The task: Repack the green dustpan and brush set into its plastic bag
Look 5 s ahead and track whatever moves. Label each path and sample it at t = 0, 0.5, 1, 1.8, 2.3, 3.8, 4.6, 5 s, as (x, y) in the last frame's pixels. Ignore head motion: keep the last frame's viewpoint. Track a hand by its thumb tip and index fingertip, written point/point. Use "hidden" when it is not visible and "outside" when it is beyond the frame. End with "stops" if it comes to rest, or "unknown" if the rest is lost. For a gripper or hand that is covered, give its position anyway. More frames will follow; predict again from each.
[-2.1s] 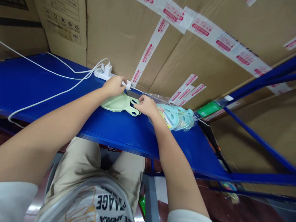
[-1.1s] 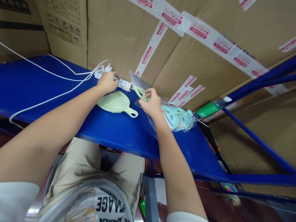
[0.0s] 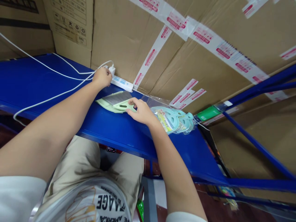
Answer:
green dustpan: (116, 104) (116, 104) (116, 104) (118, 103) (134, 87) stops
green hand brush: (120, 104) (120, 104) (119, 105) (120, 104) (134, 89) stops
left hand: (109, 76)/(112, 79) (110, 77)/(112, 80) (112, 79)/(114, 80) (111, 80)/(114, 81) (127, 71)/(132, 86) (132, 85)/(133, 86) stops
right hand: (127, 110)/(128, 106) (122, 113)/(123, 109) (126, 107)/(124, 110) (128, 108)/(131, 111) (138, 96)/(145, 102) (150, 104)/(148, 98) (150, 100)/(152, 97) (150, 100)/(151, 97)

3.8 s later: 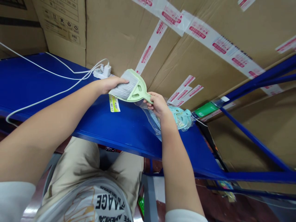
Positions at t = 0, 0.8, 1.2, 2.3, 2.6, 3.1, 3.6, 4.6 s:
green dustpan: (130, 87) (131, 85) (131, 86) (130, 87) (131, 86) (131, 86) (125, 73) (126, 75)
green hand brush: (131, 89) (131, 87) (131, 88) (131, 88) (131, 88) (132, 88) (126, 74) (127, 76)
clear plastic bag: (146, 107) (146, 107) (146, 107) (146, 107) (146, 107) (146, 107) (146, 107) (141, 99)
left hand: (129, 84)/(130, 84) (128, 84)/(130, 82) (128, 85)/(130, 83) (128, 86)/(130, 84) (129, 85)/(131, 83) (129, 85)/(130, 84) (119, 70)/(120, 69) (121, 72)/(121, 71)
right hand: (147, 102)/(145, 96) (148, 98)/(149, 95) (147, 98)/(148, 95) (145, 101)/(146, 96) (147, 99)/(148, 96) (146, 98)/(147, 96) (163, 96)/(160, 95) (141, 99)/(141, 100)

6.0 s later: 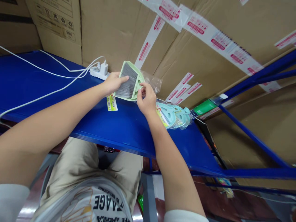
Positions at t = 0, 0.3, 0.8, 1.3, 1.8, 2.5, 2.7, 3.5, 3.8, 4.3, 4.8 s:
green dustpan: (130, 81) (131, 82) (130, 83) (129, 79) (128, 80) (134, 84) (136, 82) (136, 84) stops
green hand brush: (132, 84) (132, 84) (131, 84) (130, 80) (129, 81) (135, 85) (137, 83) (137, 85) stops
clear plastic bag: (151, 84) (147, 85) (145, 87) (141, 87) (139, 88) (133, 84) (133, 82) (134, 83) stops
left hand: (129, 79)/(130, 78) (130, 79)/(130, 77) (128, 80)/(128, 77) (123, 74)/(123, 73) (122, 76)/(121, 75) (118, 74)/(113, 73) (117, 73)/(114, 71) (121, 81)/(121, 78) stops
right hand: (138, 91)/(135, 85) (141, 90)/(139, 83) (142, 88)/(141, 83) (152, 90)/(148, 90) (150, 89)/(151, 88) (155, 86)/(155, 91) (157, 89)/(157, 91) (157, 87)/(158, 91) stops

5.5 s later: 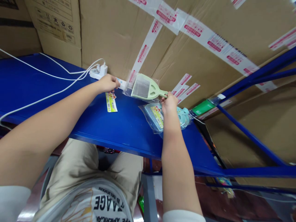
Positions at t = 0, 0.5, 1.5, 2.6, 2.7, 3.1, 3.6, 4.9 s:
green dustpan: (147, 88) (145, 90) hidden (141, 105) (141, 105) (140, 106) (138, 106) (138, 102)
green hand brush: (148, 89) (146, 91) hidden (142, 105) (142, 105) (141, 106) (139, 106) (142, 103)
clear plastic bag: (142, 87) (141, 90) hidden (137, 106) (137, 106) (137, 107) (134, 107) (129, 106)
yellow label card: (111, 102) (111, 104) (104, 103) (105, 103) (105, 103) (107, 103) (116, 95) (120, 94)
left hand: (119, 89)/(119, 90) (118, 97)/(116, 100) (115, 99)/(111, 89) (113, 101)/(112, 99) (114, 100)/(111, 99) (113, 98)/(113, 95) (120, 87)/(122, 83) (123, 90)/(127, 86)

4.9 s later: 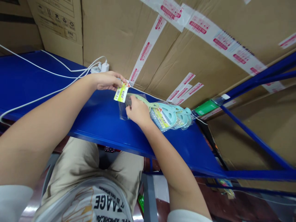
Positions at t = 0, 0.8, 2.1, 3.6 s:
yellow label card: (122, 93) (117, 97) (107, 98) (129, 105)
left hand: (124, 88)/(128, 85) (124, 95)/(130, 93) (116, 100)/(119, 101) (128, 104)/(127, 98)

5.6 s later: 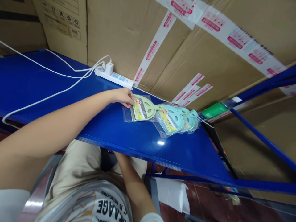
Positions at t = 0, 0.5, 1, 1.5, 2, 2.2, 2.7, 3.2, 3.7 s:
left hand: (135, 108)/(135, 102) (135, 108)/(133, 102) (136, 107)/(134, 102) (135, 105)/(135, 99) (134, 104)/(133, 94) (135, 105)/(135, 96) (138, 103)/(135, 92) (135, 101)/(135, 91) (132, 110)/(137, 96)

